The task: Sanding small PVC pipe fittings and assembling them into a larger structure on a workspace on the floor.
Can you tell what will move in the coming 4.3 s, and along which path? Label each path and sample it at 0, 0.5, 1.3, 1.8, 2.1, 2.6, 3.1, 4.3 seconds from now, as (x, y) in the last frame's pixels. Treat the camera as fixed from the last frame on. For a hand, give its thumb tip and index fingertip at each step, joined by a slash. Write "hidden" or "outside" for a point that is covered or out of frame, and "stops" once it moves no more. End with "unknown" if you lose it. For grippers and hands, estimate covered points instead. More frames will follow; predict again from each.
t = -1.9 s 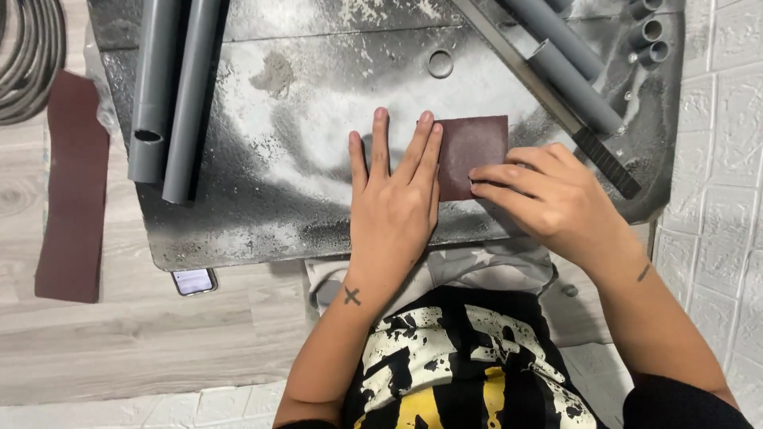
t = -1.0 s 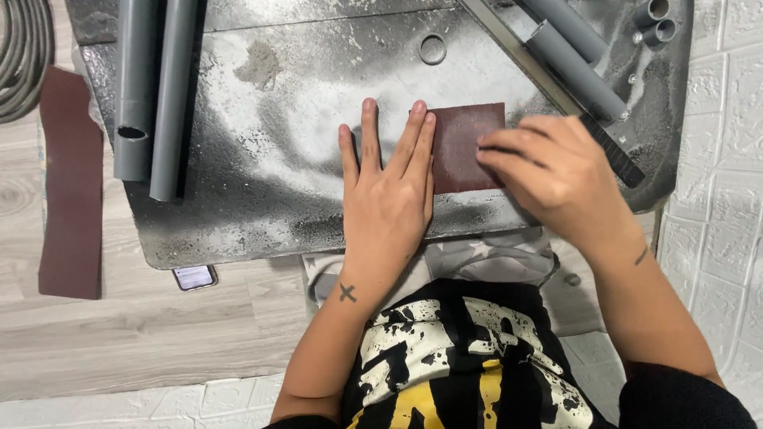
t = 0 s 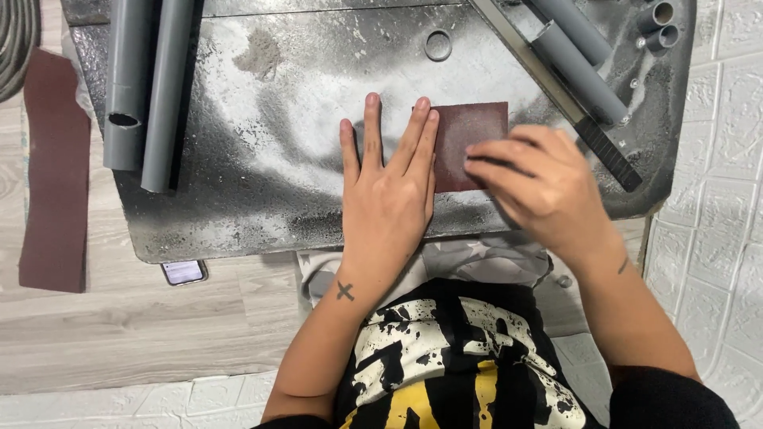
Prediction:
small gray PVC ring: (471, 158) (462, 162) (479, 151) (472, 155) (472, 138) (458, 134) (451, 147) (471, 137)
right hand: (480, 164)/(472, 164) (457, 155)/(449, 156) (481, 158)/(475, 157) (475, 162)/(465, 161) (474, 146)/(466, 145) (461, 142)/(453, 141) (452, 156)/(443, 153) (473, 146)/(465, 145)

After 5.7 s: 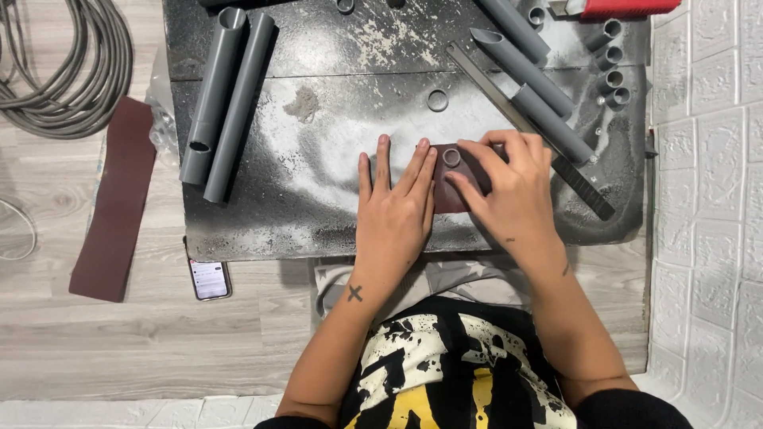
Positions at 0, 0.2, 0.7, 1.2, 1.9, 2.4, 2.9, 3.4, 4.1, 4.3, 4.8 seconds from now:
small gray PVC ring: (451, 156) (450, 157) (459, 183) (458, 186) (459, 190) (471, 248) (473, 270) (475, 267) (615, 131) (587, 108) (587, 108)
square of maroon sandpaper: (457, 178) (454, 178) (457, 178) (459, 179) (461, 179) (468, 173) (468, 173) (468, 173) (461, 186) (452, 187) (368, 22)
left hand: (432, 182)/(436, 148) (432, 183)/(435, 148) (430, 183)/(435, 148) (433, 184)/(437, 150) (434, 185)/(438, 150) (457, 245)/(458, 218) (467, 280)/(467, 270) (477, 288)/(481, 274) (469, 236)/(468, 158) (453, 223)/(456, 160) (398, 75)/outside
right hand: (449, 171)/(460, 145) (448, 161)/(455, 150) (477, 185)/(474, 183) (460, 192)/(455, 189) (459, 199)/(452, 193) (476, 258)/(488, 257) (479, 284)/(492, 272) (476, 281)/(487, 271) (629, 159)/(622, 135) (600, 200)/(604, 185) (606, 234)/(614, 192)

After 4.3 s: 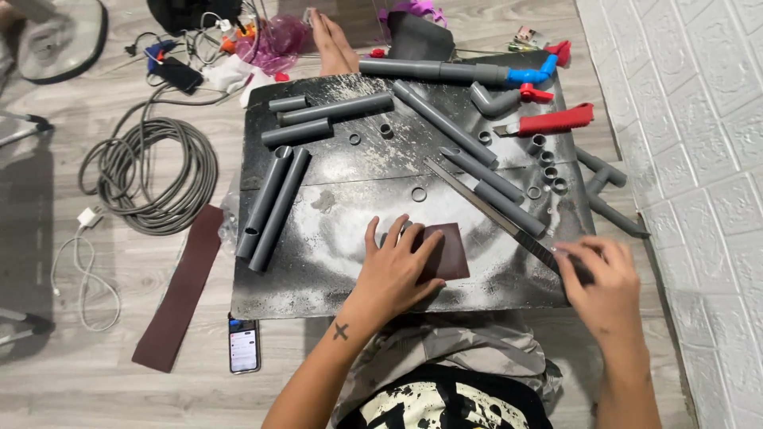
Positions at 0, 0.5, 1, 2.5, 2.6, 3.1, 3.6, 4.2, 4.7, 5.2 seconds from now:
square of maroon sandpaper: (436, 251) (359, 144) (363, 135) stops
plain gray PVC pipe: (280, 210) (280, 210) (280, 210) (290, 191) (293, 180) (350, 213) (356, 217) (345, 193) (341, 203) (303, 170)
gray PVC pipe with socket end: (445, 124) (445, 124) (445, 124) (520, 112) (552, 139) (575, 199) (552, 198) (534, 182) (534, 175) (499, 158)
left hand: (439, 281)/(435, 229) (376, 171)/(372, 115) (552, 348)/(590, 283) (290, 118)/(281, 126) (296, 141)/(280, 148) (373, 199)/(375, 177) (399, 217)/(402, 193) (301, 192)/(295, 193) (310, 207)/(300, 210) (287, 131)/(254, 178)
right hand: (563, 259)/(563, 246) (560, 282)/(556, 245) (542, 240)/(576, 261) (486, 114)/(494, 96) (508, 136)/(535, 128) (527, 200)/(562, 189) (499, 206)/(531, 191) (509, 195)/(523, 187) (501, 173)/(512, 175) (523, 175)/(529, 178)

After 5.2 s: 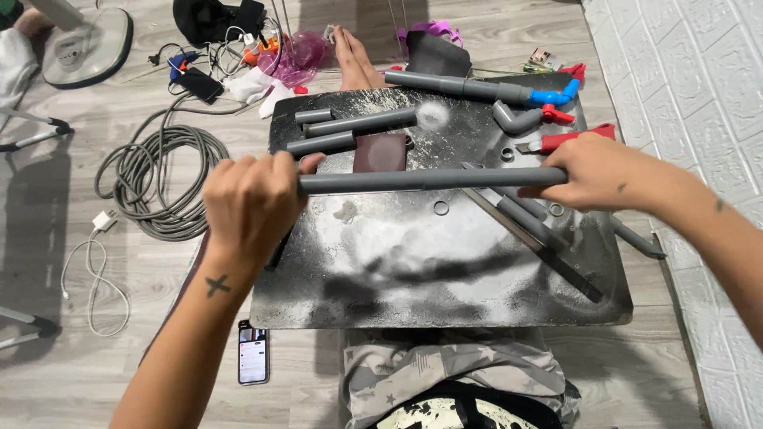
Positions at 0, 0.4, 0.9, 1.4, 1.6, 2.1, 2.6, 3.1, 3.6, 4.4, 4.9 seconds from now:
plain gray PVC pipe: (328, 184) (341, 188) (474, 50) (424, 182) (335, 234) hidden hidden hidden hidden (515, 155) (540, 159)
gray PVC pipe with socket end: (519, 178) (527, 168) (647, 111) (495, 298) (457, 329) (688, 304) (651, 286) hidden hidden (603, 221) (627, 239)
clear plastic bag of pipe fittings: (252, 227) (252, 227) (252, 227) (252, 227) (252, 227) (252, 227) (252, 227) (252, 227) (252, 227) (252, 227) (281, 324)
left hand: (315, 146)/(281, 190) (319, 161)/(289, 200) (254, 143)/(218, 72) (241, 162)/(312, 106) (294, 181)/(351, 137) (256, 297)/(254, 277) (278, 294)/(262, 273) (288, 278)/(272, 254) (308, 261)/(276, 235) (304, 254)/(273, 236) (261, 265)/(254, 246)
right hand: (542, 194)/(548, 197) (540, 139)/(579, 172) (647, 113)/(655, 138) (485, 316)/(484, 323) (471, 347)/(468, 336) (642, 294)/(675, 274) (625, 294)/(636, 298) (640, 273)/(630, 288) (627, 254)/(624, 256) (599, 259)/(617, 232) (620, 252)/(625, 269)

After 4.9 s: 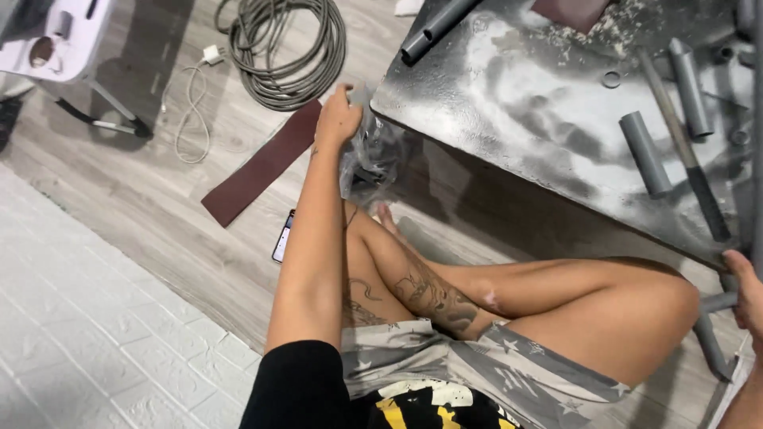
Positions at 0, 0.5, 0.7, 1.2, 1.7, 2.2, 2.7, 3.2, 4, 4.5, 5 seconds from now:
plain gray PVC pipe: (733, 94) outside outside outside outside (632, 72) (641, 15) stops
gray PVC pipe with socket end: (757, 237) outside outside outside outside (581, 218) (543, 115) stops
clear plastic bag of pipe fittings: (370, 153) (370, 147) (366, 149) (366, 149) (351, 123) (353, 112) (339, 93) (360, 118) (360, 79) stops
gray PVC tee fitting: hidden hidden hidden hidden hidden hidden hidden hidden (288, 70) outside outside
left hand: (359, 106)/(356, 88) (361, 121)/(354, 91) (353, 73)/(372, 74) (388, 120)/(381, 89) (353, 142)/(346, 112) (345, 120)/(350, 105) (300, 90)/(298, 69) (367, 102)/(364, 102) (283, 77)/(287, 43) outside outside
right hand: (734, 252)/(724, 275) (740, 270)/(736, 306) (723, 262)/(732, 269) (745, 279)/(756, 282) (731, 298)/outside (550, 261)/(595, 208) (454, 209)/(456, 168) (443, 285)/(446, 286) (536, 280)/(524, 265) outside outside

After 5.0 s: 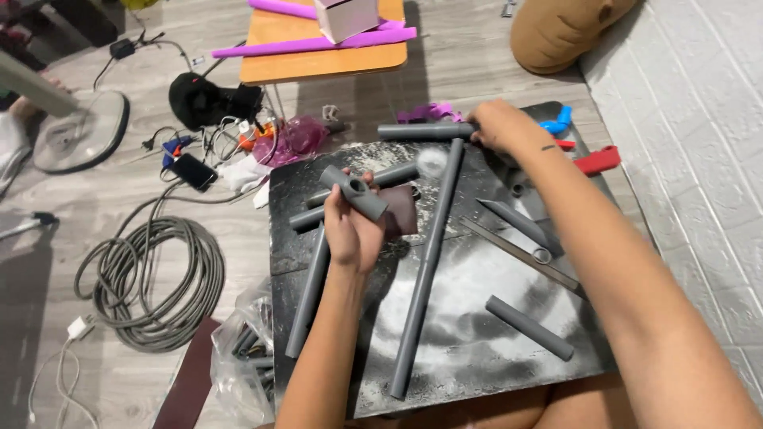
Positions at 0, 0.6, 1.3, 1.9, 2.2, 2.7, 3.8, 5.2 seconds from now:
gray PVC pipe with socket end: (414, 324) (414, 324) (414, 324) (414, 324) (414, 324) (414, 324) (414, 324) (427, 298)
gray PVC tee fitting: (354, 192) (352, 183) (362, 187) (344, 213) (340, 225) (361, 212) (447, 260) (570, 352)
gray pipe assembly with blue elbow and valve: (475, 130) (534, 188) (561, 226) (517, 247) (512, 268) (543, 255) (691, 260) (703, 420)
left hand: (334, 186)/(346, 170) (331, 187)/(357, 171) (350, 190)/(362, 180) (302, 191)/(334, 196) (303, 201)/(332, 216) (336, 193)/(363, 194) (453, 266)/(448, 249) (417, 342)/(401, 325)
right hand: (474, 136)/(472, 125) (524, 186)/(493, 157) (535, 232)/(512, 188) (522, 261)/(522, 228) (547, 275)/(544, 261) (552, 282)/(561, 271) (714, 257)/(747, 264) (617, 398)/(592, 339)

